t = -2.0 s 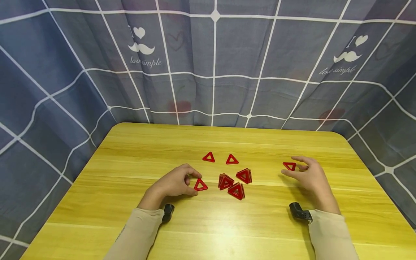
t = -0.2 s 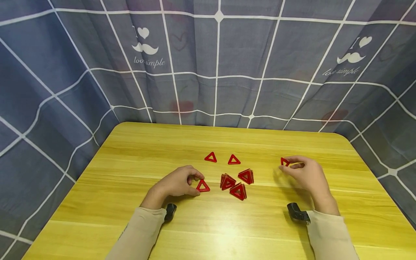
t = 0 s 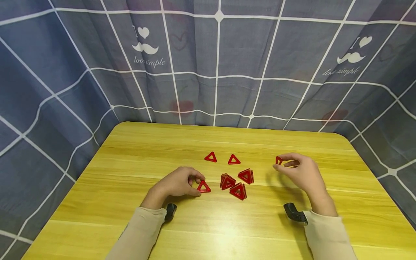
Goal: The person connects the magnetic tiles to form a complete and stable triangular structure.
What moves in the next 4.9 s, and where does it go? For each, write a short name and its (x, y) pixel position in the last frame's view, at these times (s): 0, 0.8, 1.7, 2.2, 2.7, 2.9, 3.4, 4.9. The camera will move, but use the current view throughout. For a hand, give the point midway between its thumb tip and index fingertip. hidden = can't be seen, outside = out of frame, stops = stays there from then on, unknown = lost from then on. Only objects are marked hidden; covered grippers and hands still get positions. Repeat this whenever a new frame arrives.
red triangular magnetic tile: (203, 188) (206, 193) (208, 198) stops
red triangular magnetic tile: (279, 161) (241, 175) (217, 193) (214, 195) stops
red triangular magnetic tile: (211, 157) (211, 157) (211, 157) (211, 157) (211, 157) (211, 157) (211, 157) (207, 178)
left hand: (201, 189) (204, 194) (205, 198) (206, 199) (206, 190) (206, 175) (212, 159) (207, 182)
right hand: (276, 163) (237, 180) (214, 198) (210, 200) stops

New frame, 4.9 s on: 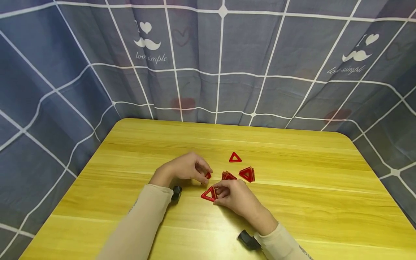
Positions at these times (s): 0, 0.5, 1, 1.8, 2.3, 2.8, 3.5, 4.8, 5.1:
red triangular magnetic tile: (209, 195) (209, 195) (208, 197) (207, 193) (207, 190) (202, 185) stops
red triangular magnetic tile: (214, 193) (215, 193) (214, 194) (211, 191) (212, 189) (206, 185) stops
red triangular magnetic tile: (208, 176) (210, 190) (208, 191) (205, 189) (206, 187) (201, 183) stops
red triangular magnetic tile: (235, 157) (235, 157) (235, 157) (235, 157) (235, 157) (235, 157) (233, 158) (211, 178) (209, 179)
left hand: (208, 180) (208, 193) (208, 195) (204, 194) (205, 191) (199, 186) stops
right hand: (211, 198) (212, 199) (212, 199) (212, 192) (230, 168) (234, 159) (231, 162) (205, 182) (204, 184)

